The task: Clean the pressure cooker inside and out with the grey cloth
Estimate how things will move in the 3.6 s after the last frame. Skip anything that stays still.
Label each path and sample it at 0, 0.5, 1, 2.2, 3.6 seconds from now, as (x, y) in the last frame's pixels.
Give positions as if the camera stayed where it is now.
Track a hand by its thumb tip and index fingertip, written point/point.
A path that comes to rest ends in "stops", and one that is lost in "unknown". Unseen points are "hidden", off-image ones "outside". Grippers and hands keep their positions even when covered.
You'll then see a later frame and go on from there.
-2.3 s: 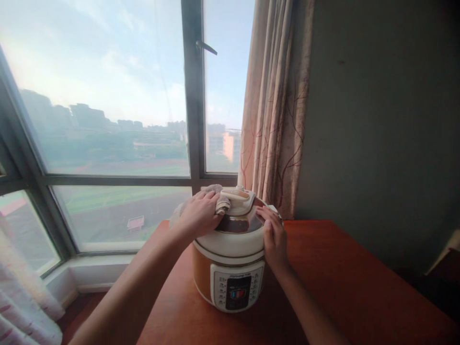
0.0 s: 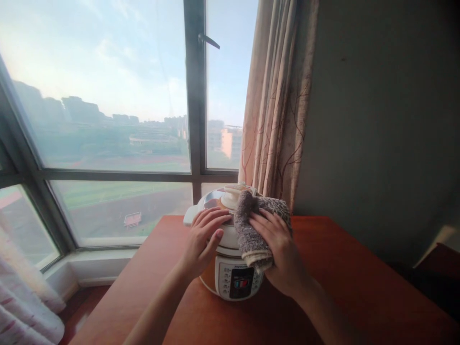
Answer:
grey cloth: (259, 225) (262, 202) (270, 193) (269, 201) (280, 243)
left hand: (222, 229)/(233, 219) (222, 231)/(233, 220) (221, 232)/(232, 220) (221, 232)/(233, 220) (197, 202)/(204, 199)
right hand: (254, 249)/(246, 218) (268, 212)/(259, 199) (268, 194)/(265, 194) (269, 210)/(267, 195) (267, 266)/(264, 241)

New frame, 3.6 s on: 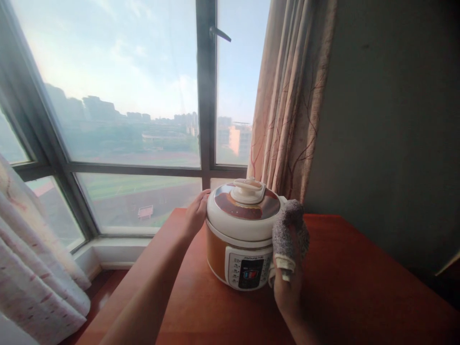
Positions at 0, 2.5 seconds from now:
grey cloth: (290, 238) (290, 226)
right hand: (275, 259)/(273, 235) (284, 213)/(286, 212)

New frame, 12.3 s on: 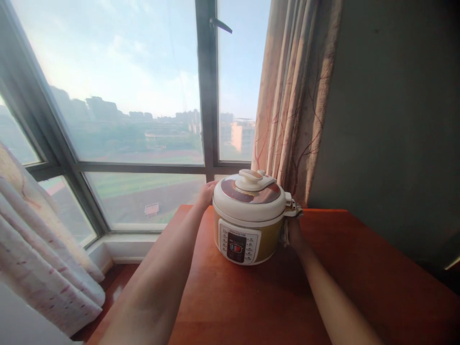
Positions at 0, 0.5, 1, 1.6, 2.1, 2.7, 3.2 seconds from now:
grey cloth: (285, 244) (283, 246) (271, 256) (264, 249) (263, 287) (251, 206) (244, 268)
left hand: (219, 185)/(224, 184) (215, 188)/(223, 186) (208, 194)/(216, 190) (208, 196)/(217, 194) stops

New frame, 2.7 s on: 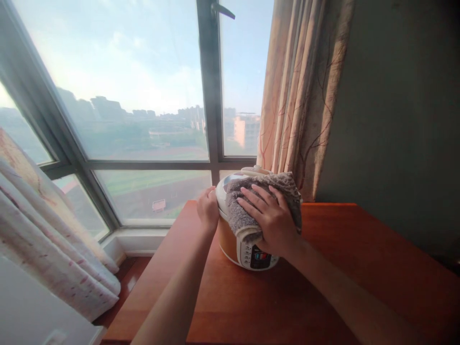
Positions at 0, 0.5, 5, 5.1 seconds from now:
grey cloth: (260, 201) (254, 262) (239, 260) (251, 253)
left hand: (212, 193)/(221, 190) (213, 194)/(220, 189) (264, 271)/(259, 254) (273, 274)/(263, 249)
right hand: (250, 233)/(238, 203) (256, 297)/(232, 273) (293, 183)/(285, 181) (293, 183)/(285, 182)

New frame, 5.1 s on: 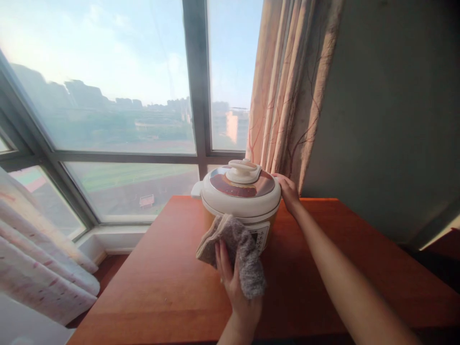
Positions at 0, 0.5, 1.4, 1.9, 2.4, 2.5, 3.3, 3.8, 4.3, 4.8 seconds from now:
grey cloth: (234, 249) (259, 255) (208, 210) (211, 245) (242, 274) (247, 274) (266, 236) (184, 211) (226, 233) (254, 247)
left hand: (254, 268)/(245, 245) (269, 280)/(274, 267) (217, 219)/(209, 208) (221, 240)/(222, 238) (244, 265)/(240, 255) (247, 265)/(243, 255) (255, 236)/(254, 216) (213, 213)/(208, 206) unknown

